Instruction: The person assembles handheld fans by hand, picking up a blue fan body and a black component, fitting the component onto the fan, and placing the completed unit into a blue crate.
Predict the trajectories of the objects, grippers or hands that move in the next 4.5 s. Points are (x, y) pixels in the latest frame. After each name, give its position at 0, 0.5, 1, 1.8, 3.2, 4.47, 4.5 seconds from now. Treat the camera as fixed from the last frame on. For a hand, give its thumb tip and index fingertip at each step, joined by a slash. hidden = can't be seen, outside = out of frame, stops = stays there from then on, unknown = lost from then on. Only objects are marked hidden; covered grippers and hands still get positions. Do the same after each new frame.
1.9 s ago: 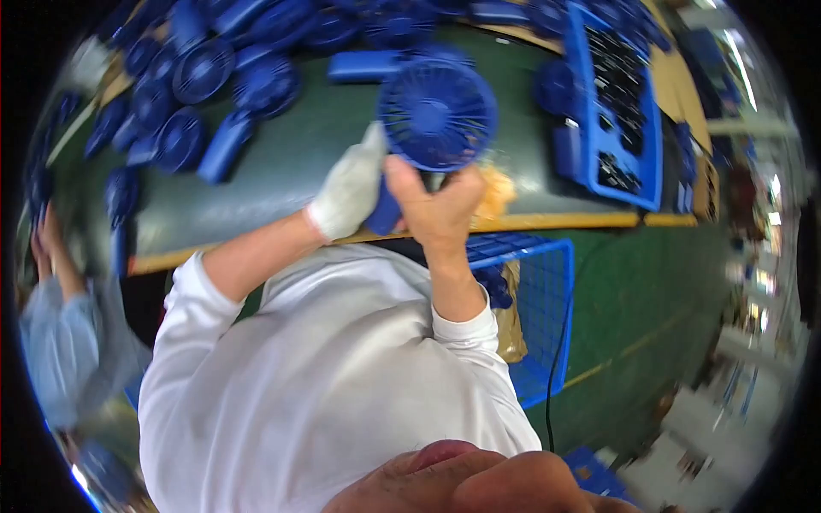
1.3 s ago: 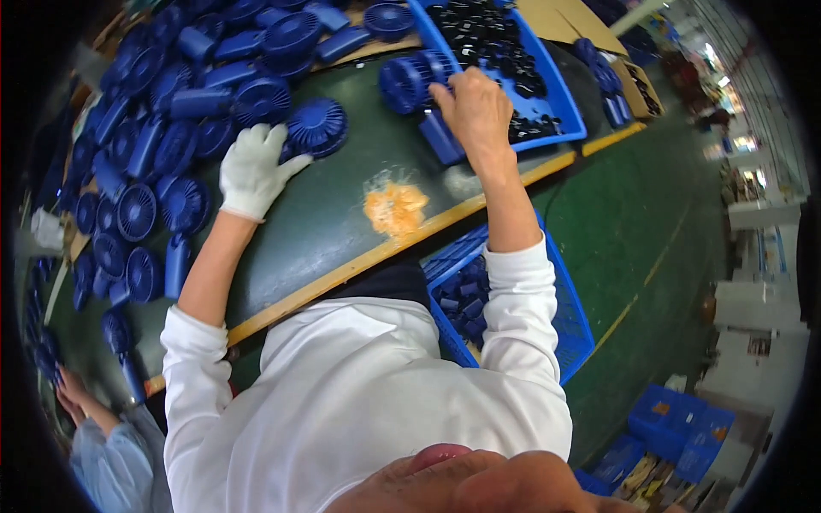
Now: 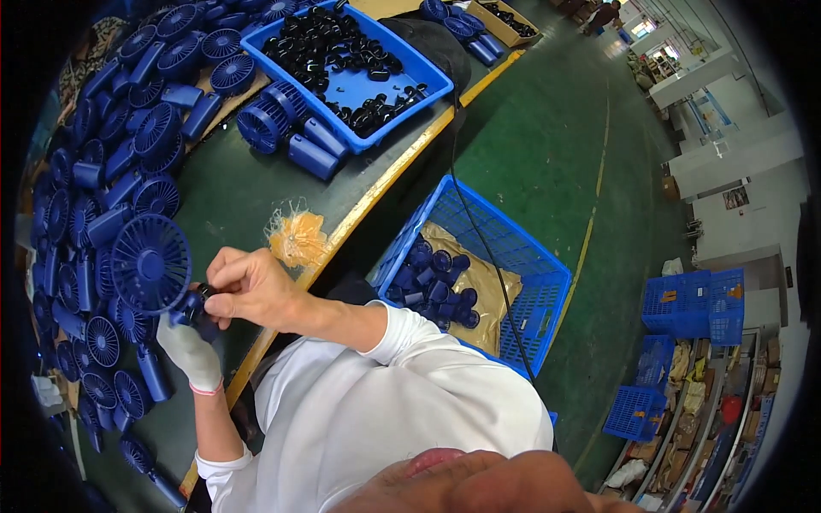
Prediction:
blue handheld fan: (164, 282) (184, 261) (222, 242) (257, 167) stops
blue handheld fan: hidden hidden hidden (159, 222) (144, 256) (219, 240) (216, 236)
black plastic clip: (203, 295) (202, 285) (261, 245) (281, 156) (281, 156) hidden hidden
left hand: (182, 306)/(195, 296) (209, 276)/(217, 283) (200, 252)/(241, 261) (169, 239)/(146, 236) (168, 253)/(176, 244) (214, 274)/(225, 269) (215, 277)/(220, 272)
right hand: (209, 309)/(206, 300) (231, 251)/(227, 275) (223, 261)/(227, 243) (352, 74)/(365, 73) (314, 174)/(306, 162) (222, 266)/(231, 235) (221, 262)/(234, 232)

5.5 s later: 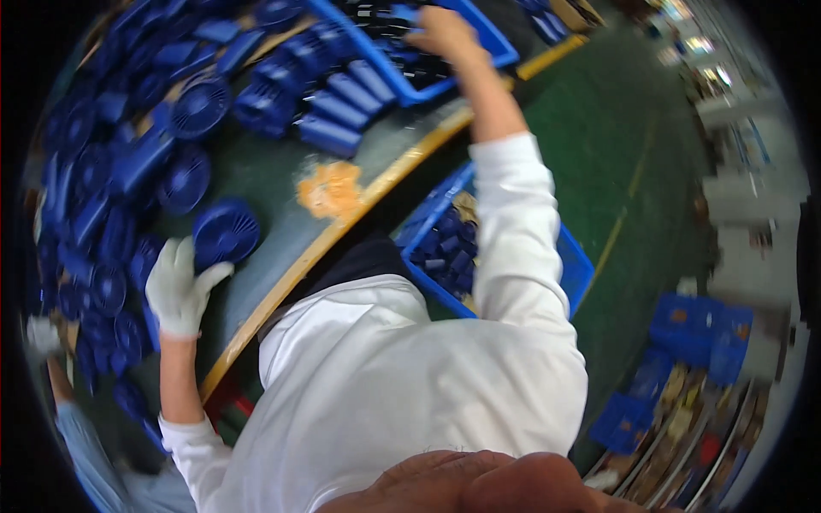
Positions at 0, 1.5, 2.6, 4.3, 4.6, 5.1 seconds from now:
blue handheld fan: (293, 113) (293, 113) (293, 113) (305, 91) (322, 109) (468, 245)
blue handheld fan: (285, 121) (285, 121) (285, 121) (299, 114) (390, 145) (482, 274)
blue handheld fan: (208, 246) (191, 223) (245, 223) (220, 186) (195, 207) (207, 215)
black plastic clip: hidden (290, 145) (290, 145) (309, 125) hidden hidden
black plastic clip: hidden (238, 226) (252, 235) (231, 193) (201, 215) (202, 206)
left hand: (224, 266)/(190, 243) (227, 239)/(222, 229) (235, 241)/(272, 260) (240, 191)/(244, 182) (168, 218)/(232, 207) (173, 213)/(240, 192)
right hand: (416, 36)/(425, 32) (241, 251)/(236, 234) (262, 212)/(278, 251) (306, 146)/(314, 110) (386, 205)/(377, 128) (482, 296)/(483, 284)

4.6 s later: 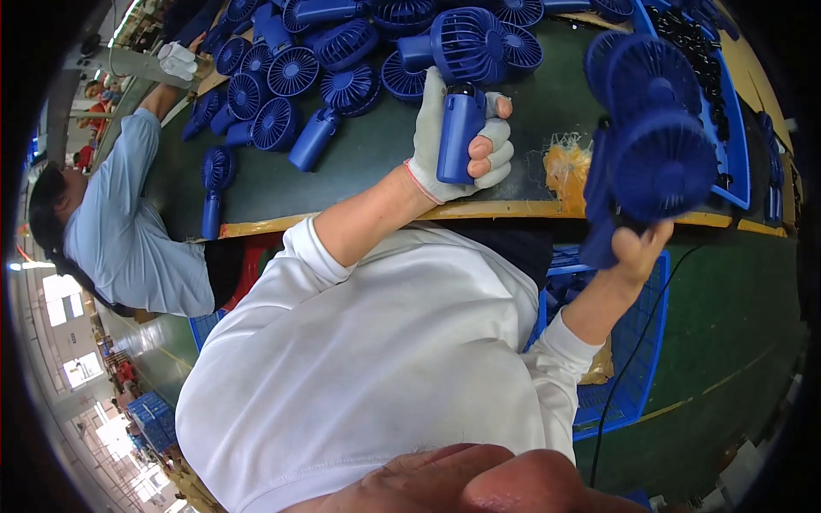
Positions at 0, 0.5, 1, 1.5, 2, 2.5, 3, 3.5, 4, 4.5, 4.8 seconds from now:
blue handheld fan: (638, 118) (598, 314) hidden hidden hidden hidden hidden hidden hidden hidden hidden
blue handheld fan: (645, 190) (586, 344) (566, 300) hidden hidden hidden hidden hidden hidden hidden hidden
blue handheld fan: (466, 80) (477, 94) (548, 147) (572, 189) (586, 305) hidden hidden hidden hidden hidden hidden
blue handheld fan: hidden hidden hidden (485, 53) (492, 53) (504, 65) (513, 168) (492, 156) (510, 110) (520, 124) (536, 118)
black plastic clip: (464, 90) (479, 85) (548, 159) (566, 207) hidden hidden hidden hidden hidden hidden hidden
black plastic clip: hidden hidden hidden hidden hidden hidden hidden (581, 90) (526, 158) (496, 150) (541, 134)
left hand: (425, 65)/(504, 111) (447, 64)/(520, 107) (546, 210)/(545, 168) (549, 249)/(562, 200) (496, 78)/(491, 44) (482, 85)/(481, 44) (496, 185)/(500, 149) (484, 172)/(462, 154) (505, 140)/(511, 144) (512, 155)/(501, 164) (509, 93)/(523, 166)
right hand: (615, 230)/(642, 168) (569, 360)/(577, 352) (548, 297)/(554, 304) (576, 280)/(571, 266) (576, 322)/(577, 323) (654, 234)/(652, 237) (682, 117)/(679, 104) (622, 118)/(623, 109) (519, 166)/(524, 159) (544, 143)/(503, 142) (545, 115)/(520, 129)

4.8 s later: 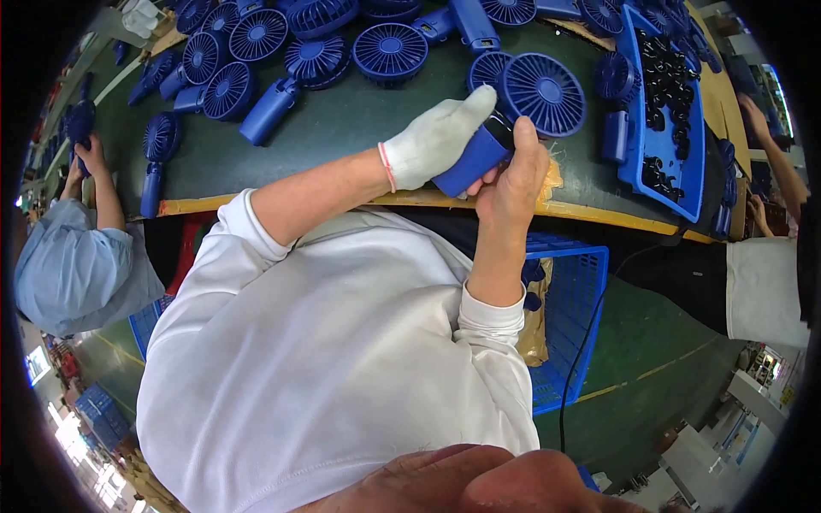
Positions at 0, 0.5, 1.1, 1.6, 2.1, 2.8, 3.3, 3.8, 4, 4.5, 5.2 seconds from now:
blue handheld fan: (516, 121) (592, 112) (597, 102) stops
blue handheld fan: (484, 51) (484, 63) (461, 155) (455, 130) (443, 78) (458, 104) (468, 100) (496, 97) (515, 89) (574, 92) (574, 92)
blue handheld fan: (299, 81) (299, 81) (299, 81) (299, 81) (299, 81) (299, 81) (299, 81) (299, 81) (299, 81) (295, 99) (346, 133)
black plastic clip: (502, 130) (548, 123) (589, 119) hidden hidden hidden hidden hidden hidden hidden hidden
black plastic clip: hidden hidden hidden (630, 119) (459, 143) (463, 124) (480, 123) (497, 122) (521, 115) (576, 102) (576, 102)
left hand: (489, 91)/(489, 163) (450, 52)/(495, 38) (442, 181)/(442, 137) (461, 152)/(417, 144) (432, 98)/(444, 119) (453, 105)/(450, 151) (427, 78)/(460, 136) (459, 129)/(452, 124) (371, 118)/(367, 89) (282, 114)/(280, 87) (342, 152)/(317, 136)
right hand: (521, 118)/(492, 127) (578, 118)/(596, 129) (651, 127)/(652, 120) (627, 123)/(636, 115) (465, 153)/(463, 144) (499, 114)/(449, 123) (447, 109)/(465, 97) (497, 102)/(492, 108) (507, 102)/(523, 108) (650, 106)/(654, 108) (662, 121)/(669, 120)

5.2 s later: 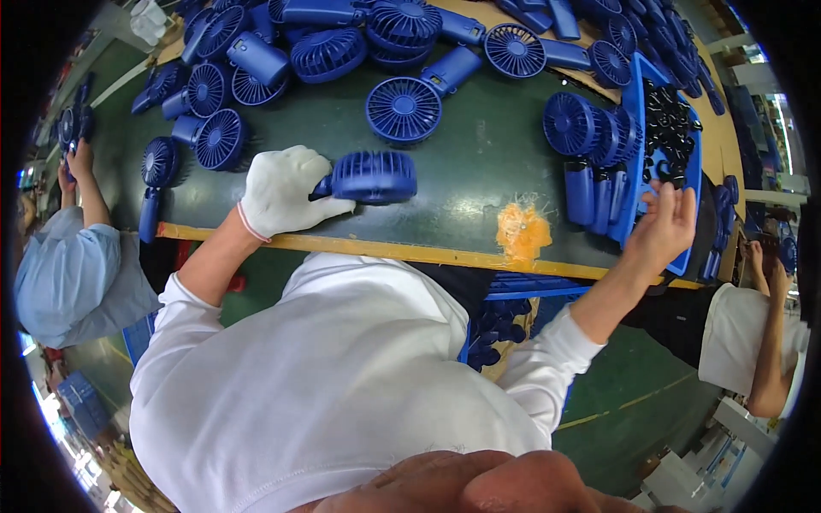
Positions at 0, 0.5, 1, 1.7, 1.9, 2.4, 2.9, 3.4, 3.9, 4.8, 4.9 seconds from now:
blue handheld fan: (344, 180) (397, 139) (438, 154) (446, 156) (506, 156) (524, 144) (553, 152) stops
blue handheld fan: (422, 94) (422, 94) (422, 94) (422, 94) (422, 94) (428, 101) (443, 162) (426, 193) (422, 121) (471, 169) (475, 169)
black plastic clip: hidden (431, 199) (410, 178) (467, 165) (485, 161) (522, 162) (551, 163) stops
black plastic clip: hidden hidden hidden hidden hidden hidden hidden (661, 182) (504, 190) (456, 178) (457, 178)
left hand: (340, 199)/(315, 180) (401, 171)/(416, 172) (431, 188)/(423, 180) (403, 128)/(441, 162) (454, 142)/(466, 185) (392, 156)/(401, 114) (437, 186)/(438, 131) (412, 202)/(403, 171) (424, 149)/(434, 149) (447, 152)/(453, 205) (449, 149)/(452, 209)
right hand: (660, 181)/(668, 178) (432, 213)/(446, 190) (462, 179)/(432, 191) (424, 169)/(446, 146) (493, 150)/(469, 176) (505, 152)/(528, 163) (642, 155)/(646, 169) (664, 174)/(681, 173) (486, 206)/(506, 192) (475, 169)/(450, 165) (472, 169)/(451, 164)

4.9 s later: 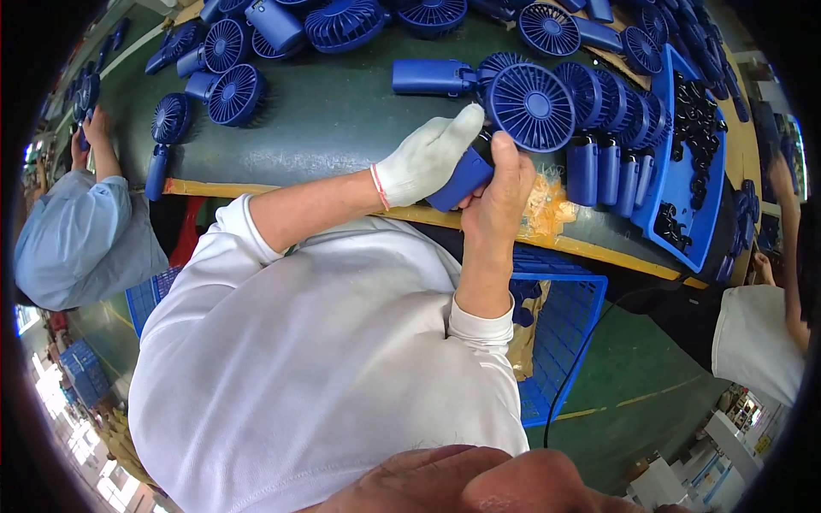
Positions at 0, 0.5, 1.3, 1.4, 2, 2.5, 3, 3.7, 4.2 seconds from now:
blue handheld fan: (505, 133) (548, 140) (554, 122) stops
blue handheld fan: (475, 78) (475, 78) (426, 74) (418, 78) (399, 104) (419, 51) (461, 92) (459, 109) (523, 130)
black plastic clip: (485, 142) (528, 149) (549, 136) (552, 135) (552, 135) (552, 135) (552, 135) (552, 135) hidden
black plastic clip: hidden hidden hidden hidden hidden (538, 146) (439, 123) (457, 136) (527, 140)
left hand: (480, 109)/(477, 174) (523, 120)/(509, 174) (405, 91)/(416, 47) (398, 93)/(407, 53) (387, 125)/(378, 92) (420, 77)/(433, 78) (464, 138)/(438, 141) (434, 99)/(457, 89) (442, 125)/(449, 110)
right hand: (502, 133)/(479, 128) (569, 141)/(519, 147) (531, 122)/(553, 132) (589, 121)/(603, 134) (684, 159)/(686, 156) (522, 156)/(540, 144) (476, 132)/(452, 149) (426, 122)/(452, 98) (507, 143)/(539, 135)

